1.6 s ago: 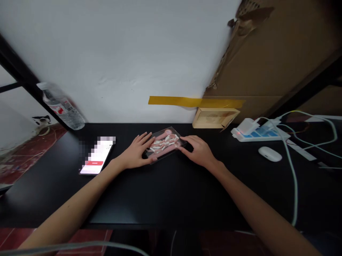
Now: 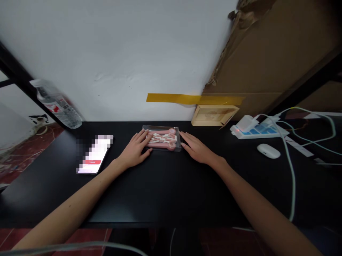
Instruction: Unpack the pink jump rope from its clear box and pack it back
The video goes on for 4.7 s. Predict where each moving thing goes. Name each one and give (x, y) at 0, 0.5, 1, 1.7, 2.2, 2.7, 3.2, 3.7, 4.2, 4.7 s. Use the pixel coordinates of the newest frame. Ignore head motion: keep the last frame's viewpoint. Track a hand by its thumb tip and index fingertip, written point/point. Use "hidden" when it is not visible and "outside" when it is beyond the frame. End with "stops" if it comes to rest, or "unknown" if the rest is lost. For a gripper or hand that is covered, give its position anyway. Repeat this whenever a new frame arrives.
pink and white jump rope: (161, 139) (162, 140) (162, 140) (162, 140) (164, 142) (165, 141) (174, 140) (179, 140) stops
right hand: (182, 144)/(178, 130) (179, 154)/(178, 135) (184, 146)/(181, 134) (180, 143)/(176, 139) (180, 144)/(176, 140) (181, 143)/(179, 141) (191, 142)/(191, 143) (189, 148)/(187, 126) (185, 149)/(187, 124) (186, 148)/(183, 132)

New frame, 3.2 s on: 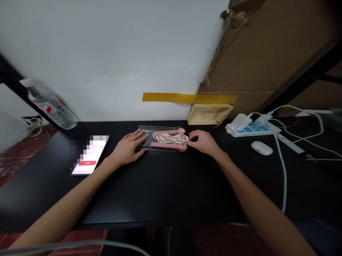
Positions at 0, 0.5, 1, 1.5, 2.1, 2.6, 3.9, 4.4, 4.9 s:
clear plastic box: (158, 138) (156, 138) (157, 137) (156, 136) (152, 136) (155, 134) (155, 125) stops
pink and white jump rope: (169, 139) (174, 139) (175, 139) (176, 139) (180, 138) (180, 137) (165, 150) (159, 146) (162, 146)
left hand: (146, 149)/(148, 135) (144, 149)/(147, 134) (145, 149)/(149, 134) (145, 147)/(147, 133) (141, 145)/(143, 133) (148, 143)/(145, 131) (150, 132)/(148, 122) (149, 131)/(150, 122) (156, 153)/(157, 138)
right hand: (186, 141)/(187, 142) (184, 147)/(183, 125) (181, 148)/(182, 123) (181, 147)/(179, 131) (187, 148)/(182, 131) (178, 145)/(175, 130) (168, 160)/(163, 143) (161, 154)/(159, 135) (167, 155)/(163, 135)

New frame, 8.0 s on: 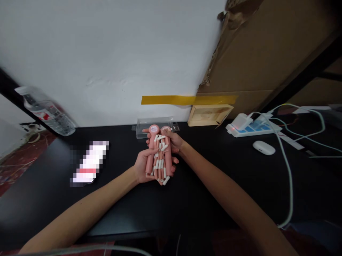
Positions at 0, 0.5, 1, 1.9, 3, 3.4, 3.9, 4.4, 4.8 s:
pink and white jump rope: (160, 154) (160, 153) (159, 154) (163, 151) (160, 151) (161, 152) (161, 154) (156, 143) (160, 144)
left hand: (159, 149)/(175, 153) (165, 154)/(173, 155) (165, 154)/(173, 156) (160, 151)/(176, 152) (158, 150)/(176, 152) (158, 150)/(177, 153) (158, 150)/(178, 154) (162, 148)/(163, 148) (164, 156)/(156, 143)
right hand: (158, 127)/(147, 131) (161, 122)/(144, 133) (159, 123)/(145, 131) (161, 120)/(146, 126) (164, 120)/(145, 129) (163, 120)/(144, 131) (164, 120)/(144, 131) (168, 112)/(151, 119) (183, 130)/(175, 125)

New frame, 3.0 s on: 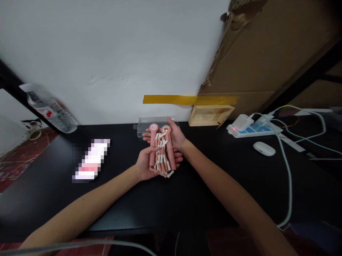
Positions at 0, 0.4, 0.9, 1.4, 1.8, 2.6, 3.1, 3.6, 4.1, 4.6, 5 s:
clear plastic box: (156, 127) (156, 127) (156, 127) (156, 127) (156, 127) (156, 127) (156, 127) (156, 127) (156, 127) (148, 132) (147, 134)
pink and white jump rope: (161, 150) (162, 151) (162, 152) (157, 141) (161, 143) (161, 151) (161, 152) (165, 153) (166, 153) (177, 151) (184, 151)
left hand: (159, 148)/(177, 151) (159, 148)/(178, 152) (159, 148)/(178, 153) (163, 147)/(164, 147) (165, 155)/(157, 141) (159, 156)/(160, 141) (160, 166)/(159, 138) (162, 164)/(163, 140) (147, 143)/(146, 130) (151, 138)/(147, 124) (150, 142)/(147, 126)
right hand: (165, 119)/(146, 128) (165, 119)/(145, 129) (165, 119)/(146, 130) (170, 112)/(153, 118) (184, 129)/(176, 125) (168, 150)/(164, 138) (165, 151)/(163, 141) (170, 160)/(164, 145) (165, 164)/(161, 148) (174, 162)/(170, 143) (182, 159)/(174, 143)

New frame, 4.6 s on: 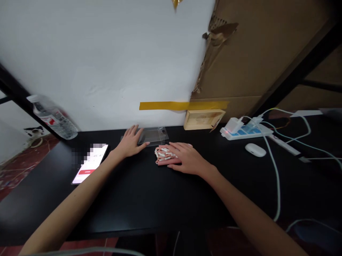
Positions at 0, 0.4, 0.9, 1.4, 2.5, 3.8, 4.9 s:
clear plastic box: (144, 137) (144, 139) (146, 146) (150, 149) stops
pink and white jump rope: (172, 154) (178, 154) (179, 152) (180, 147) (170, 147) (162, 147) (159, 148)
left hand: (148, 142)/(144, 129) (146, 147)/(144, 131) (145, 158)/(148, 137) (153, 160)/(152, 139) (158, 157)/(152, 138) stops
right hand: (169, 165)/(165, 147) (177, 162)/(169, 146) (177, 161)/(170, 145) (174, 153)/(177, 138) (183, 145)/(180, 132) (179, 155)/(175, 137) (174, 157)/(171, 138)

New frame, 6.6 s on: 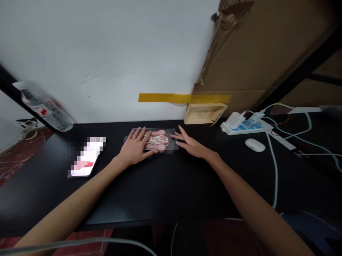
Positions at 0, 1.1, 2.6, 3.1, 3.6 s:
left hand: (155, 151)/(150, 132) (156, 150)/(150, 132) (154, 148)/(151, 133) (155, 148)/(154, 136) (139, 137)/(141, 131)
right hand: (176, 144)/(176, 124) (172, 144)/(169, 134) (173, 141)/(168, 133) (166, 148)/(165, 133) (169, 143)/(167, 135)

